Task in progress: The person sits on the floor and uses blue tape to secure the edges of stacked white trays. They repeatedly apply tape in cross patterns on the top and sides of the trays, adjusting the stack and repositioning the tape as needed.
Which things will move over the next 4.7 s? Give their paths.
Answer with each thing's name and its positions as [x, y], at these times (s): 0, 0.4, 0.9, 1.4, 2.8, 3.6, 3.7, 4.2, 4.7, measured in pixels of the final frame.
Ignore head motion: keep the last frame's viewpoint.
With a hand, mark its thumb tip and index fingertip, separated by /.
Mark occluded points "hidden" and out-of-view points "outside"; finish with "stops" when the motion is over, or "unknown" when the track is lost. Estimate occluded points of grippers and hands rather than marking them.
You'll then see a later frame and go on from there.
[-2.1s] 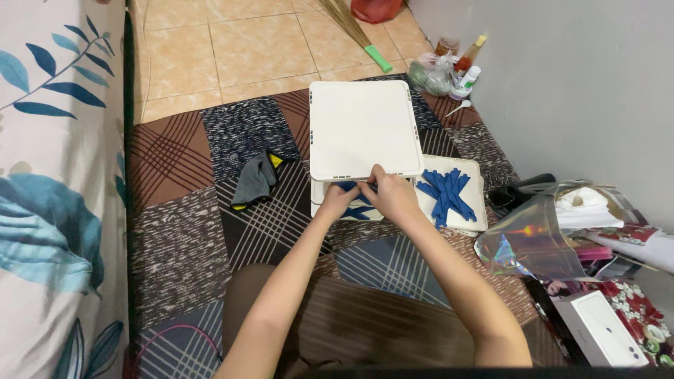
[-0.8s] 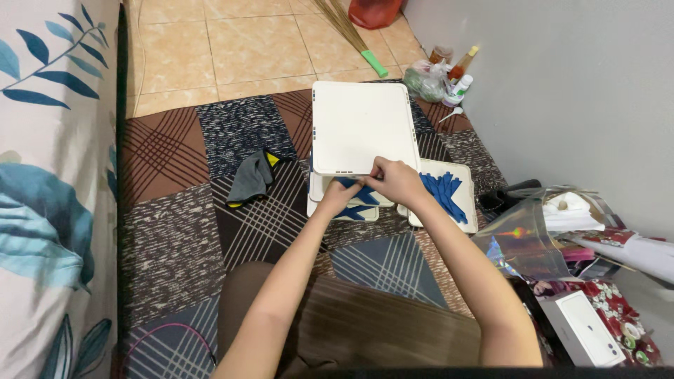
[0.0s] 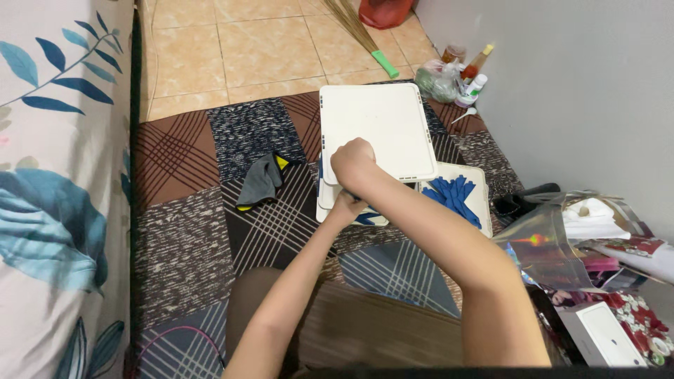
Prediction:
white tray rack with blue cross supports: [356, 208] [355, 209] [359, 196] [363, 200] [372, 195] [367, 194] [367, 194] [367, 197] [365, 201]
small black-handled knife: hidden hidden [447, 171] [412, 184] [412, 191] [414, 187] [415, 188] [410, 187] hidden
left hand: [372, 197]/[369, 192] [374, 213]/[367, 199] [310, 157]/[309, 148] [343, 140]/[324, 110] [379, 195]/[358, 150] [370, 186]/[363, 171] [368, 192]/[358, 174] [361, 166]/[373, 183] [361, 165]/[371, 189]
right hand: [353, 174]/[350, 169] [369, 190]/[374, 176] [432, 171]/[443, 175] [403, 188]/[404, 186] [407, 192]/[416, 188] [407, 187]/[416, 184] [407, 188]/[416, 185] [406, 188]/[414, 187] [402, 178]/[405, 175]

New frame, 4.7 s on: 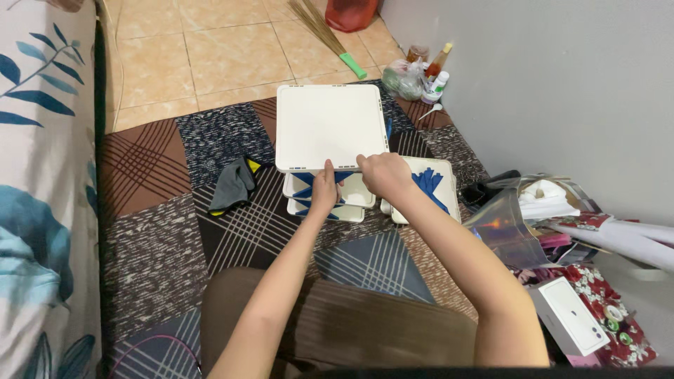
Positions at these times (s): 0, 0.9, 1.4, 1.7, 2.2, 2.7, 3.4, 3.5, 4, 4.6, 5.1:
small black-handled knife: hidden hidden hidden hidden [369, 177] [369, 176] [346, 182] [339, 181] [331, 179] stops
left hand: [328, 161]/[340, 184] [326, 162]/[338, 187] [329, 162]/[340, 188] [330, 164]/[342, 190] [341, 175]/[345, 183] [333, 171]/[342, 186] [282, 167]/[297, 164] [283, 161]/[303, 157] [291, 157]/[314, 163] [291, 160]/[309, 176] [290, 161]/[309, 178]
right hand: [367, 170]/[369, 167] [363, 174]/[368, 170] [365, 173]/[368, 169] [358, 174]/[358, 171] [371, 182]/[378, 177] [370, 180]/[376, 174] [338, 183]/[341, 169] [331, 183]/[330, 162] [324, 177]/[323, 160] stops

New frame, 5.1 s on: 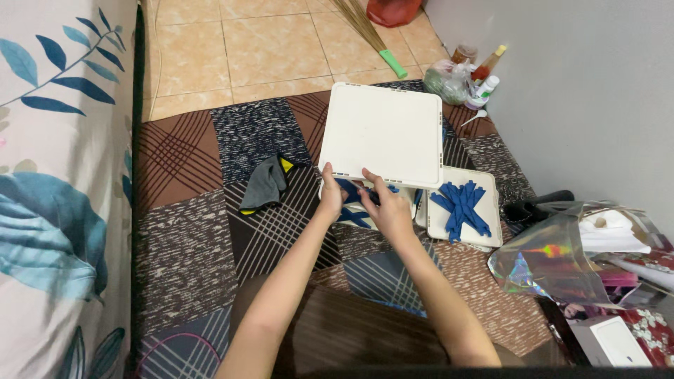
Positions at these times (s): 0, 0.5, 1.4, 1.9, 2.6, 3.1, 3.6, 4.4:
left hand: [325, 165]/[344, 183] [325, 167]/[353, 175] [314, 160]/[354, 162] stops
right hand: [361, 191]/[365, 170] [359, 191]/[366, 168] [360, 185]/[368, 170] [361, 187]/[369, 171] [361, 184]/[367, 177] [354, 190]/[365, 180] [357, 192]/[377, 172] [367, 199]/[366, 192]

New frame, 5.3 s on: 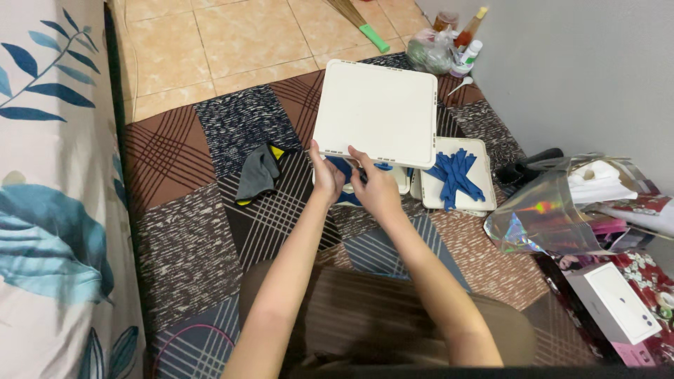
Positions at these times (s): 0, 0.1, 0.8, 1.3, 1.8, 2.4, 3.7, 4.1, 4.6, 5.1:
white square plastic tray: [377, 112] [378, 111] [380, 110] [376, 108] [370, 107] [371, 108] [372, 105] [453, 91] [479, 166] [468, 163]
white tray rack with blue cross supports: [356, 182] [356, 182] [359, 181] [357, 179] [357, 181] [353, 185] [379, 160] stops
small black-handled knife: [358, 172] [359, 167] [364, 168] [358, 169] [379, 180] [359, 168] hidden [534, 146] [547, 212] [495, 201]
left hand: [311, 143]/[345, 141] [311, 143]/[345, 139] [313, 139]/[344, 137] [307, 143]/[333, 137] [304, 142]/[347, 149] [306, 143]/[334, 144] [324, 136]/[316, 125] [403, 134]/[391, 116] [429, 188]/[423, 179] [436, 189]/[423, 168]
right hand: [354, 171]/[351, 147] [356, 168]/[352, 148] [358, 168]/[357, 150] [351, 167]/[356, 147] [373, 178]/[376, 166] [352, 168]/[346, 148] [427, 134]/[433, 140] [515, 149]/[514, 145] [531, 203]/[534, 201] [494, 206]/[497, 203]

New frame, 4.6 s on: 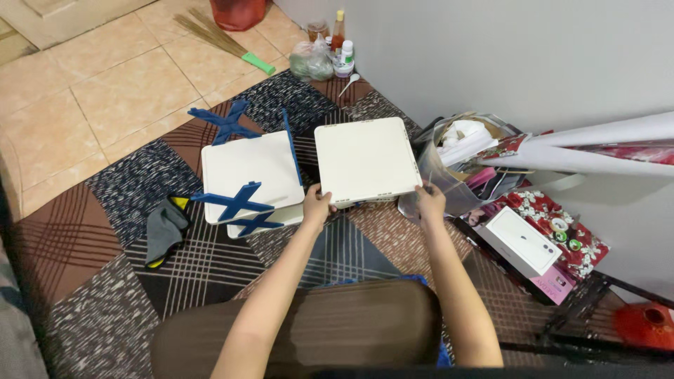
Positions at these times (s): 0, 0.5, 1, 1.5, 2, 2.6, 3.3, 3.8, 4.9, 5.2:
white tray rack with blue cross supports: [251, 176] [251, 176] [251, 176] [249, 176] [252, 193] [268, 189] [272, 178] stops
small black-handled knife: [430, 183] [394, 185] [357, 156] [297, 143] [280, 110] [297, 146] [283, 153] [286, 162] [281, 148] [277, 145]
left hand: [331, 191]/[325, 185] [343, 189]/[327, 173] [330, 173]/[327, 160] [215, 184]/[211, 176] [311, 217]/[296, 192] [228, 194]/[212, 187] [275, 206]/[241, 197] [292, 209]/[279, 204] [267, 169]/[244, 155] [268, 168]/[243, 155]
right hand: [415, 180]/[418, 177] [394, 191]/[398, 186] [349, 159]/[354, 157] [284, 151]/[303, 143] [271, 120]/[280, 102] [294, 157]/[304, 147] [286, 164]/[286, 152] [286, 167]/[287, 154] [281, 158]/[280, 148] [280, 158]/[278, 146]

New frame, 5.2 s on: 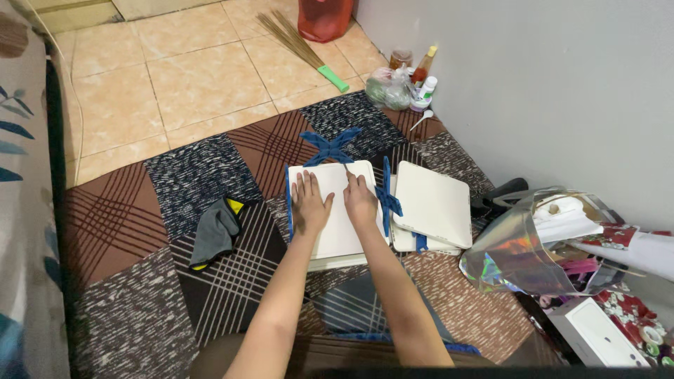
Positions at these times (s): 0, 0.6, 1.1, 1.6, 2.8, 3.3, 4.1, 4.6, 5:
left hand: [333, 194]/[310, 175] [323, 179]/[300, 162] [325, 174]/[301, 159] [325, 175]/[302, 160] [325, 175]/[300, 159] [325, 174]/[300, 159] [321, 150]/[317, 156] [314, 145]/[315, 151] [316, 147]/[315, 156]
right hand: [349, 186]/[349, 174] [352, 185]/[351, 173] [349, 185]/[350, 173] [345, 186]/[348, 174] [344, 171]/[345, 169] [344, 173]/[344, 165] [346, 181]/[349, 172] [347, 180]/[348, 171] [348, 172]/[349, 165]

